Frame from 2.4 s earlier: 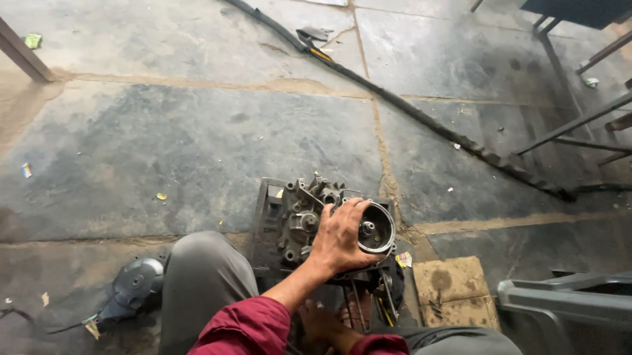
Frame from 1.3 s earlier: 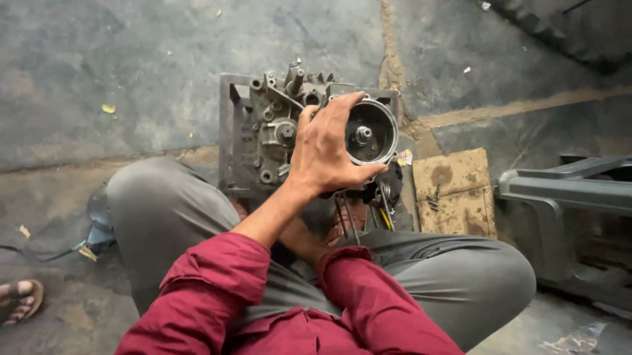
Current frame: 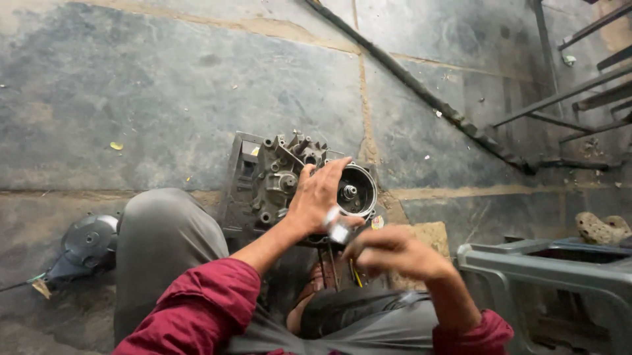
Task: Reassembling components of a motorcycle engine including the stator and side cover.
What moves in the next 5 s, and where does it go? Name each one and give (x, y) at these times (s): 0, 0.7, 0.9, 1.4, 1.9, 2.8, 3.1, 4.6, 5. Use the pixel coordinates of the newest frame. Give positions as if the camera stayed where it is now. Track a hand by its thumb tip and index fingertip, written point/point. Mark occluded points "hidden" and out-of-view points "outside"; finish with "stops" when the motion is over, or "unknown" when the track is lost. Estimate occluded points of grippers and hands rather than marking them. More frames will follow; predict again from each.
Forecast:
silver ring spanner: (346, 237) (404, 210) (411, 202) (410, 203) (404, 217) (417, 214) (526, 294) hidden hidden
left hand: (362, 222)/(346, 155) (363, 213)/(345, 156) (364, 214)/(346, 156) (354, 218)/(344, 152) (356, 213)/(340, 154) (360, 218)/(340, 152) (306, 194)/(292, 166) (283, 348)/(279, 338) (84, 284)/(38, 273)
right hand: (360, 266)/(351, 264) (370, 196)/(370, 192) (373, 193)/(374, 187) (370, 197)/(372, 187) (365, 198)/(365, 188) (385, 188)/(389, 188) (561, 277)/(543, 266) unknown

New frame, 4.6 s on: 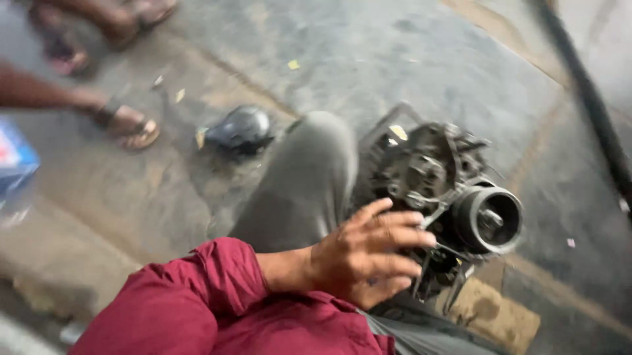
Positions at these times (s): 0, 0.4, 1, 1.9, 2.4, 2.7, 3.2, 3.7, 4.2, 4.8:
dark grey engine side cover: (240, 131) (240, 131) (243, 143) (565, 17) (483, 187) (487, 212) (466, 251) (472, 225) (470, 218) (467, 221)
left hand: (404, 281)/(412, 268) (243, 141)/(225, 113) (251, 169)/(243, 118) unknown

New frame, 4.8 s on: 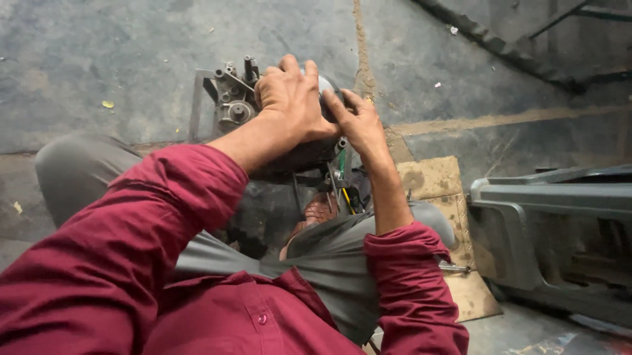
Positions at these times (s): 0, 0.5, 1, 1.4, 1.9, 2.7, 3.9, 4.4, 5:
dark grey engine side cover: (314, 123) (298, 119) (295, 121) (297, 119) (292, 119) (282, 116) (280, 114) (282, 111) (293, 108)
left hand: (333, 128)/(296, 70) (278, 177)/(247, 134) (254, 181)/(250, 171) (255, 177)/(246, 170) (252, 175)/(243, 166) (251, 174)/(240, 160) (239, 165)/(236, 163) (239, 164)/(235, 161) (252, 160)/(240, 137)
right hand: (328, 93)/(335, 90) (308, 115)/(337, 85) (303, 113)/(327, 80) (319, 102)/(326, 73) (320, 100)/(323, 79) (307, 107)/(316, 73) (309, 104)/(316, 76) (311, 103)/(321, 77) (343, 89)/(334, 79)

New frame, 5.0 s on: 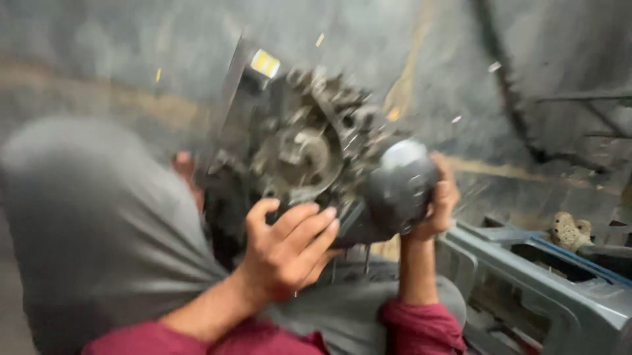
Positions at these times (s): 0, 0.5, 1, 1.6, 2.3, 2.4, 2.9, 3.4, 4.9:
dark grey engine side cover: (393, 192) (389, 193) (381, 189) (381, 191) (399, 186) (397, 187) (404, 187) (433, 190) (406, 173)
left hand: (335, 251)/(337, 226) (375, 266)/(354, 206) (368, 263)/(357, 205) (368, 243)/(350, 194) (357, 228)/(351, 198) (355, 225)/(350, 198) (349, 218)/(352, 198) (357, 222)/(364, 215) (354, 235)/(337, 232)
right hand: (449, 187)/(433, 158) (464, 192)/(444, 167) (465, 185)/(447, 170) (407, 236)/(393, 124) (409, 215)/(380, 137) (406, 213)/(379, 138) (418, 214)/(389, 144) (436, 227)/(418, 167) (404, 202)/(387, 126)

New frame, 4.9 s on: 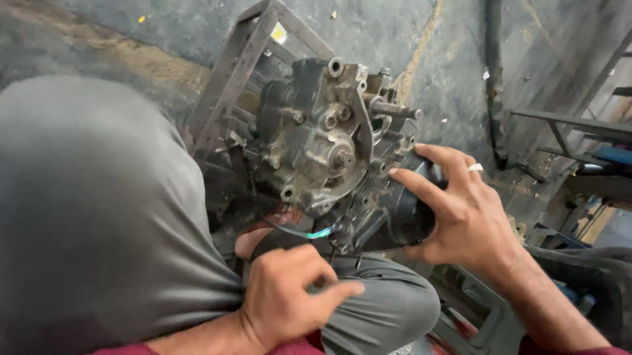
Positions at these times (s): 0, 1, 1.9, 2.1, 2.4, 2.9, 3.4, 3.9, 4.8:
dark grey engine side cover: (400, 205) (393, 195) (392, 195) (387, 192) (403, 194) (401, 179) (430, 182) stops
bunch of small bolts: hidden hidden hidden hidden hidden hidden (406, 236) (416, 241) (420, 231)
left hand: (352, 285)/(334, 281) (346, 253)/(322, 231) (341, 247)/(322, 224) (340, 244)/(327, 228) (341, 247)/(330, 233) (337, 231)/(330, 223) (293, 212)/(290, 207) (308, 217)/(301, 211) (300, 213)/(292, 202)
right hand: (403, 247)/(395, 173) (399, 245)/(384, 171) (397, 246)/(381, 171) (395, 243)/(383, 160) (416, 211)/(499, 123) (543, 240)/(570, 193) (420, 293)/(418, 294) (391, 225)/(398, 233) (395, 220)/(397, 219)

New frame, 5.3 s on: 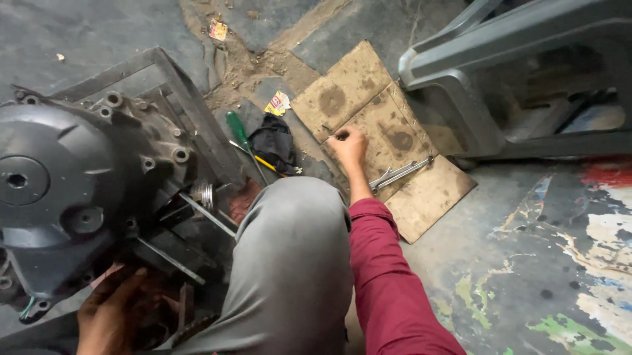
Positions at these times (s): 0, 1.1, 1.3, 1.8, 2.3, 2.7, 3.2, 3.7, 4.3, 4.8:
bunch of small bolts: (341, 135) (309, 144) outside outside outside outside outside outside outside outside
left hand: (138, 276)/(134, 267) (61, 330)/(127, 314) (55, 299)/(133, 273) (50, 296)/(91, 296) (31, 324)/(70, 303) (19, 318)/(52, 315) (54, 317)/(87, 323) (47, 331)/(81, 341) (52, 326)/(78, 350) (46, 334)/outside
right hand: (333, 138)/(337, 134) (343, 122)/(347, 112) (210, 242)/(195, 217) outside (11, 328)/(19, 316) outside outside outside outside outside

